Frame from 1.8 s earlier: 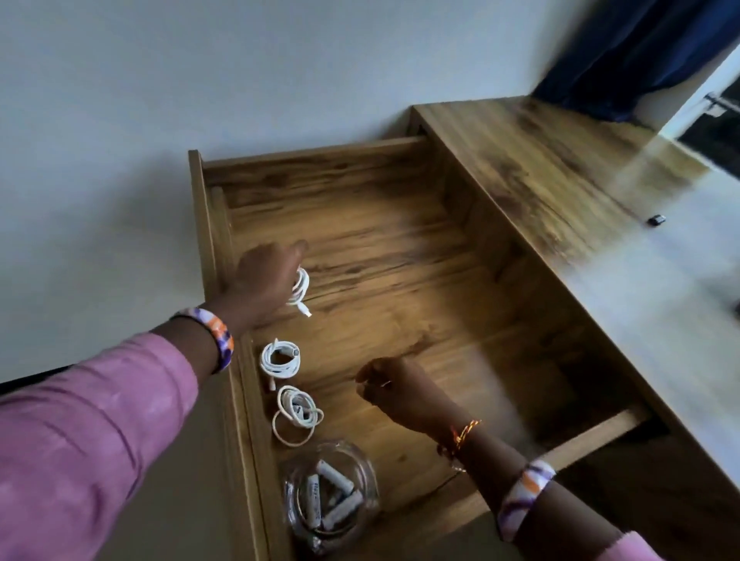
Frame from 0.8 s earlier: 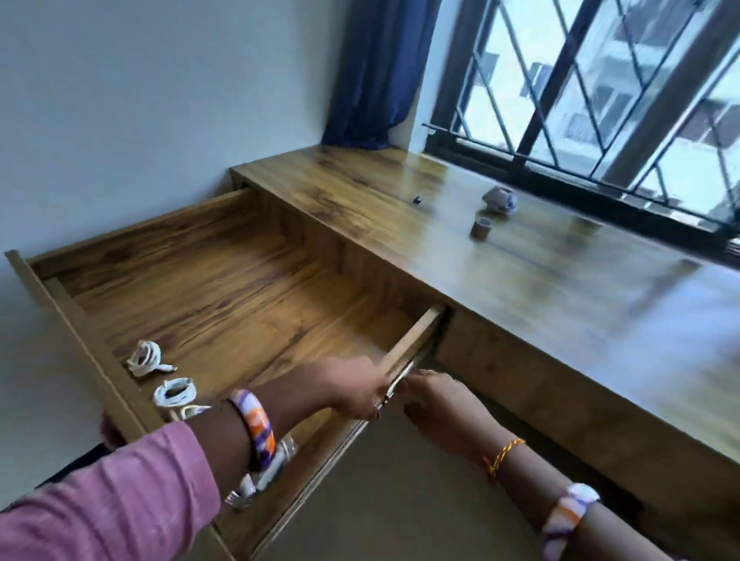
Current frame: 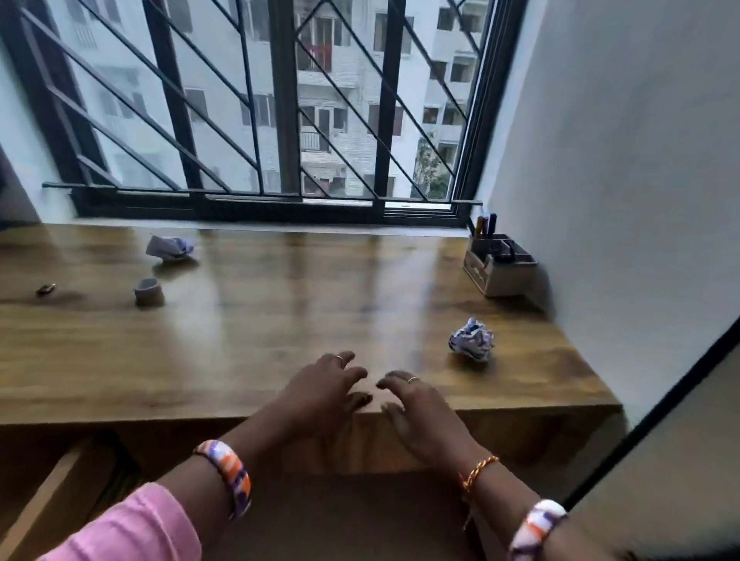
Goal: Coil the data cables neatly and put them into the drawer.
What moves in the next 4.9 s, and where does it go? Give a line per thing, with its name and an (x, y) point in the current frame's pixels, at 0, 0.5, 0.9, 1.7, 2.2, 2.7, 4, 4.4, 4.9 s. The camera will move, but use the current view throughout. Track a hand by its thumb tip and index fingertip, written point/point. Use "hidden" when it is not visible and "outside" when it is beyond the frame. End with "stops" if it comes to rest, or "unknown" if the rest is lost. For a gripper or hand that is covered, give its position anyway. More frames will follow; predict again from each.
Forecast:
wooden drawer: (40, 486) (40, 486) (40, 486) (40, 486) (40, 486) (40, 486) (40, 486) (40, 486) outside
small black USB adapter: (45, 289) (45, 289) (45, 289) (45, 289) (45, 289) (43, 335) outside stops
small brown tape roll: (148, 291) (148, 291) (148, 291) (148, 291) (149, 287) (134, 320) outside outside outside
left hand: (369, 393)/(368, 367) (361, 325)/(353, 323) (357, 326)/(351, 318) (238, 369)/(244, 360) (74, 301)/(68, 287) (58, 331)/(62, 339) outside unknown
right hand: (384, 399)/(371, 376) (386, 340)/(382, 324) (383, 342)/(383, 323) (274, 373)/(257, 367) (153, 309)/(131, 288) (140, 331)/(124, 325) outside outside unknown

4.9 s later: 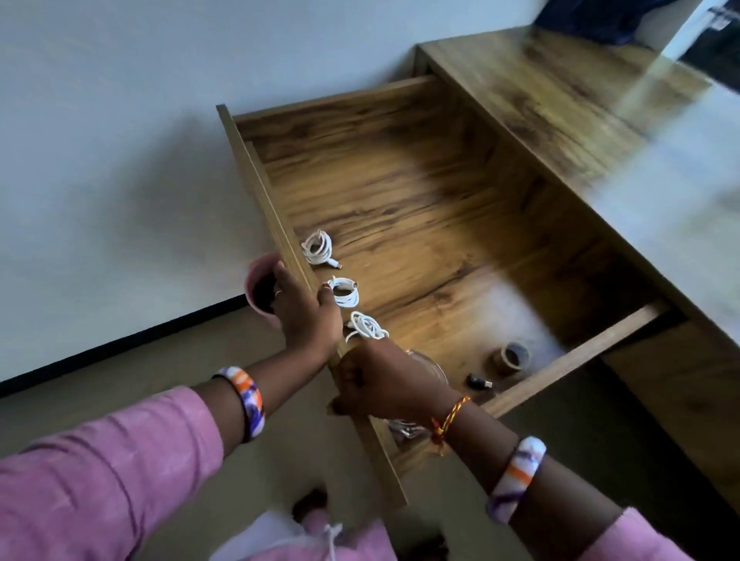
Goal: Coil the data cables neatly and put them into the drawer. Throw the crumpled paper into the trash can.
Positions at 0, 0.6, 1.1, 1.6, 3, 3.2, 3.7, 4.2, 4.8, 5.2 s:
wooden drawer: (416, 260) (452, 222) (451, 207) (453, 187) hidden hidden hidden (498, 172) stops
crumpled paper ball: outside outside outside outside outside outside outside (510, 249) (291, 256) (291, 297)
crumpled printed paper ball: outside outside outside outside outside outside outside (551, 299) (316, 238) (285, 285)
left hand: (318, 284)/(271, 262) (452, 232)/(401, 220) (545, 173)/(476, 192) (571, 175)/(524, 179) outside outside outside (565, 258)/(565, 268) (277, 221)/(292, 219) (234, 240)/(247, 238)
right hand: (332, 404)/(361, 392) (490, 319)/(492, 322) (551, 300)/(611, 244) (627, 274)/(627, 251) outside outside outside (627, 265)/(618, 246) (321, 196)/(296, 147) (357, 215)/(335, 172)

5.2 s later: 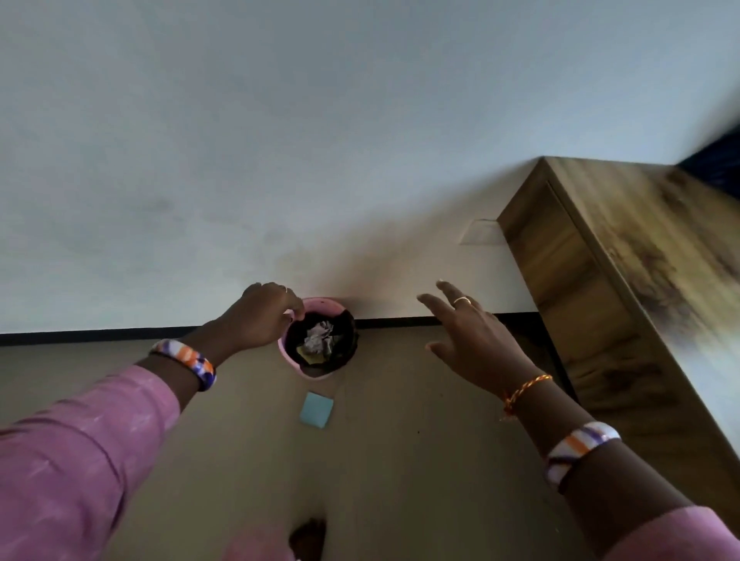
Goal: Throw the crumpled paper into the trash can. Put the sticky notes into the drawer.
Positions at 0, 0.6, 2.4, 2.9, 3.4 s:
green sticky notes: hidden (101, 492) (158, 414) (205, 424) (290, 372)
blue sticky notes: (317, 409) (317, 409) (313, 408) (281, 429) (352, 426)
left hand: (286, 313)/(300, 313) (213, 378)/(224, 372) (158, 416)/(129, 421) (204, 427)/(197, 422) (283, 365)/(290, 354)
right hand: (427, 343)/(419, 287) (379, 447)/(366, 396) (311, 419)/(336, 400) (281, 430)/(293, 421) (367, 426)/(379, 407)

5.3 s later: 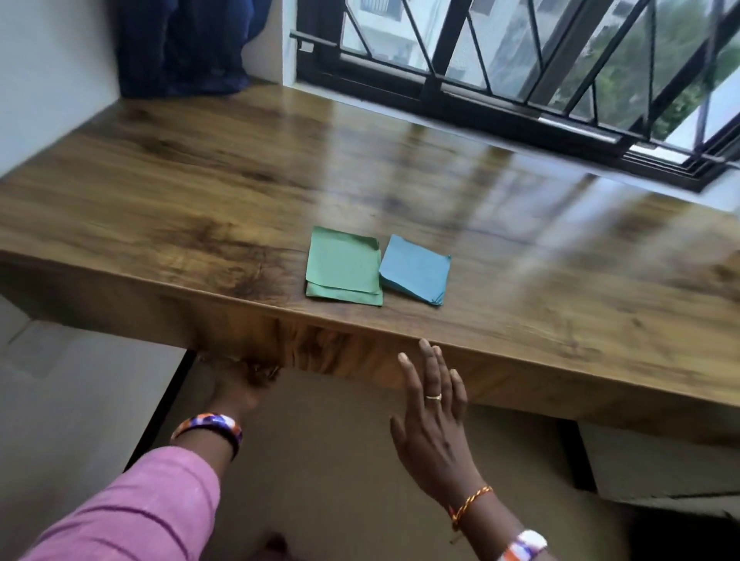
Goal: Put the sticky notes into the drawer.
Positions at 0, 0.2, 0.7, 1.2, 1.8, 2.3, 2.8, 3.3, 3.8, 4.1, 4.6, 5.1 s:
wooden drawer: (237, 324) (251, 335) (255, 372) (231, 430) (218, 492) (202, 441) stops
green sticky notes: (343, 266) (343, 266) (343, 266) (343, 266) (343, 266) (343, 266) (343, 266) (343, 266) (341, 265) (351, 279) (120, 522) outside
blue sticky notes: (415, 270) (415, 270) (415, 270) (415, 270) (415, 270) (415, 270) (415, 270) (415, 270) (410, 269) (408, 271) (358, 319) (154, 540)
left hand: (257, 356)/(264, 338) (219, 360)/(255, 363) outside/(249, 515) outside outside outside outside (510, 232)/(490, 226) (327, 262)/(294, 257) (348, 290)/(324, 280) outside outside
right hand: (400, 427)/(408, 351) (402, 432)/(393, 362) outside/(372, 534) outside outside outside outside (565, 258)/(540, 247) (415, 277)/(417, 246) (408, 276)/(404, 244) (364, 319)/(351, 303) (175, 516)/(177, 507)

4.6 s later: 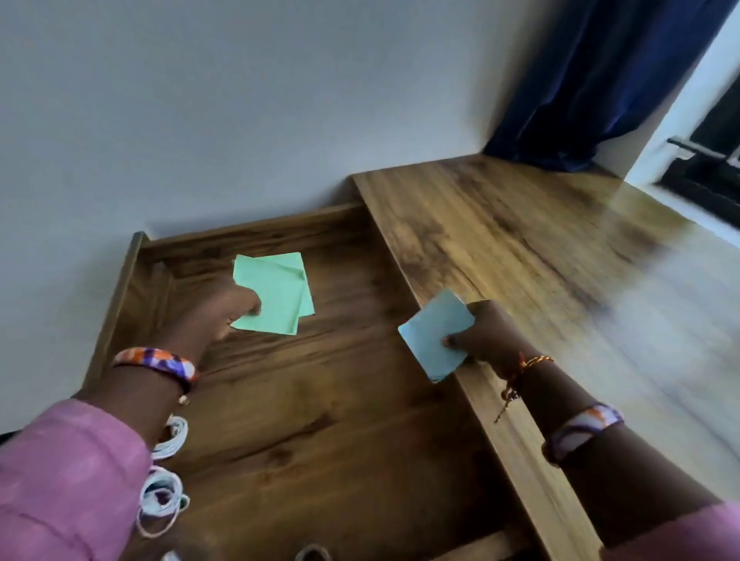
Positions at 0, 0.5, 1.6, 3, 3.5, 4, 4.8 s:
wooden drawer: (301, 393) (301, 393) (301, 393) (301, 393) (317, 381) (351, 354) (413, 316)
green sticky notes: (273, 291) (195, 300) (192, 287) (170, 299) stops
blue sticky notes: (437, 334) (274, 316) (245, 282) (216, 287) (216, 287) (216, 287) hidden
left hand: (257, 312)/(255, 302) (180, 304)/(159, 277) (216, 299)/(203, 279) (84, 397)/(85, 402) (66, 515)/(86, 507) (190, 456)/(196, 445) (424, 365)/(476, 351)
right hand: (444, 342)/(453, 331) (285, 320)/(291, 323) (259, 303)/(275, 282) (49, 510)/(88, 458) outside outside/(215, 519) (451, 507)/(520, 451)

